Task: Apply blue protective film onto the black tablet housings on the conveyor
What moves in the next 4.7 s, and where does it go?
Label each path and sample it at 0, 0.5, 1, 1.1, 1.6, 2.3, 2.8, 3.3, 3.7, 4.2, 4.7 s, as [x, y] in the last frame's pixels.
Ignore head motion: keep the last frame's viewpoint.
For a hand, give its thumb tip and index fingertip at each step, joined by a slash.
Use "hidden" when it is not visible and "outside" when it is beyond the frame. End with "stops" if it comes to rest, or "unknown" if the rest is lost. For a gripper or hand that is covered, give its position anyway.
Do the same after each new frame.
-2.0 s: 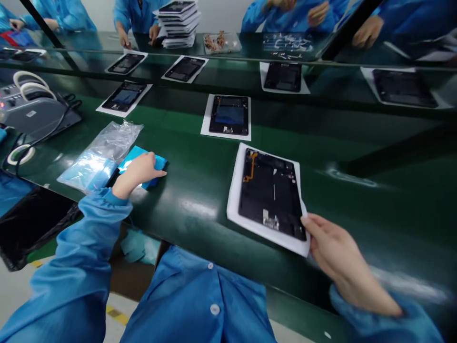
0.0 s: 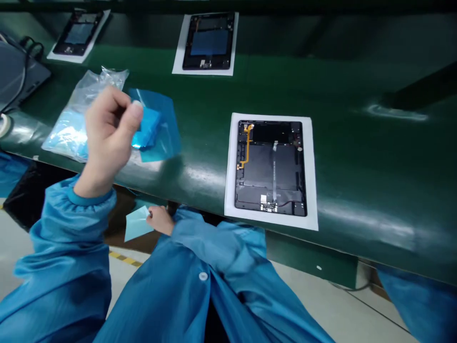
blue protective film sheet: [156, 126] [193, 164] [205, 153] [222, 159] [273, 145] [267, 163] [267, 164] [267, 163] [267, 163] [266, 164] [262, 164]
left hand: [140, 104]/[130, 118] [186, 153]/[178, 164] unknown
right hand: [134, 213]/[139, 206] [183, 200]/[190, 193] [247, 172]/[231, 170] [259, 169]/[245, 167] [293, 145]/[300, 146] [276, 161]/[288, 162] [272, 159]/[287, 162] [274, 159]/[288, 161] [273, 160]/[286, 161] stops

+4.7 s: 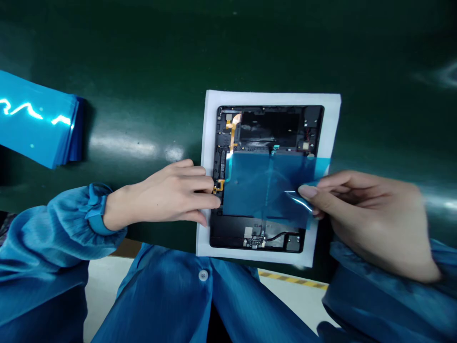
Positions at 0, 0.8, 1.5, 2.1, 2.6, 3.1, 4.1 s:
black tablet housing on white sheet: [264, 179] [264, 179] [264, 179] [264, 179] [264, 179] [264, 179] [269, 199]
blue protective film sheet: [270, 186] [295, 188] [352, 249] hidden [320, 302] [314, 276] [335, 282]
left hand: [215, 225]/[211, 205] [215, 228]/[218, 201] [265, 196]/[276, 188] [242, 217]/[250, 125] [246, 214]/[255, 125] [245, 213]/[256, 122] [281, 111]/[280, 89]
right hand: [293, 189]/[305, 191] [294, 192]/[305, 185] [395, 164]/[352, 192] [254, 219]/[245, 192] [266, 208]/[267, 180] [300, 203]/[299, 180] [328, 199]/[317, 185]

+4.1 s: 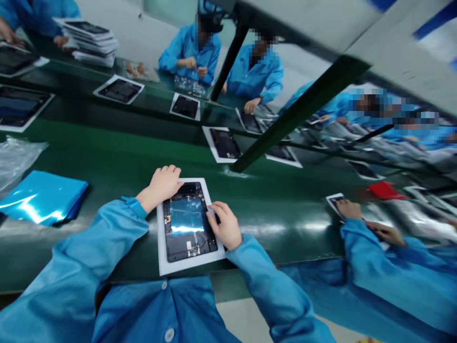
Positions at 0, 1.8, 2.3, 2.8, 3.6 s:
black tablet housing on white sheet: [189, 221] [136, 132] stops
black tablet housing on white sheet: [225, 144] hidden hidden [191, 171] [186, 215]
blue protective film sheet: [187, 216] [137, 132] stops
left hand: [180, 183]/[178, 176] [159, 180]/[157, 173] [159, 181]/[157, 172] [160, 171]/[164, 179] [83, 204]/[70, 199]

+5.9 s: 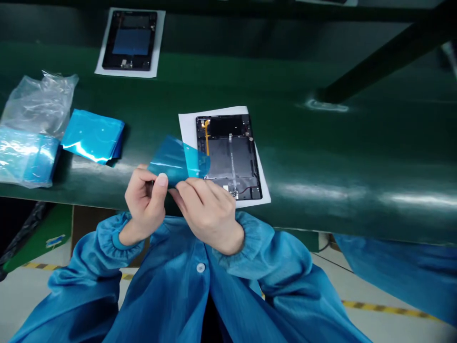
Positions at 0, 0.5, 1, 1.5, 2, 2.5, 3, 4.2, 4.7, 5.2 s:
blue protective film sheet: [179, 162] [195, 177] [234, 145] [231, 158] [234, 160] [234, 161] [232, 161] [228, 160] [235, 159] [227, 154]
right hand: [177, 190]/[178, 189] [223, 182]/[206, 179] [250, 146]/[256, 151] [244, 157]/[250, 163] [245, 163]/[251, 164] [245, 164]/[250, 164] [244, 163]/[250, 164] [243, 159]/[246, 157] [261, 140]/[261, 149] [219, 173]/[212, 164]

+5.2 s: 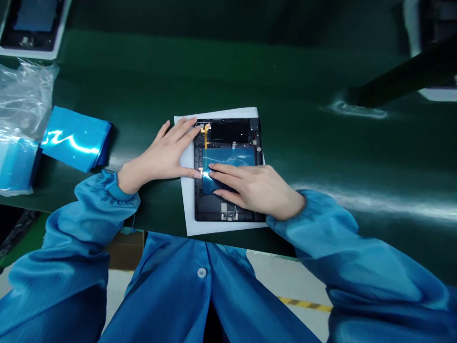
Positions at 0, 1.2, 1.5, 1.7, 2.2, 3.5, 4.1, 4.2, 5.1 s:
black tablet housing on white sheet: [228, 169] [228, 169] [228, 169] [228, 169] [228, 169] [234, 174] [241, 156] [232, 143] [208, 31]
blue protective film sheet: [228, 164] [228, 171] [230, 173] [231, 171] [230, 171] [233, 174] [237, 162] [228, 149] [207, 26]
right hand: [217, 186]/[210, 173] [234, 185]/[235, 171] [247, 196]/[245, 183] [246, 185]/[246, 169] [252, 200]/[248, 189] [278, 171]/[276, 160] [269, 186]/[264, 185] [259, 175]/[262, 183] [232, 29]/[235, 47]

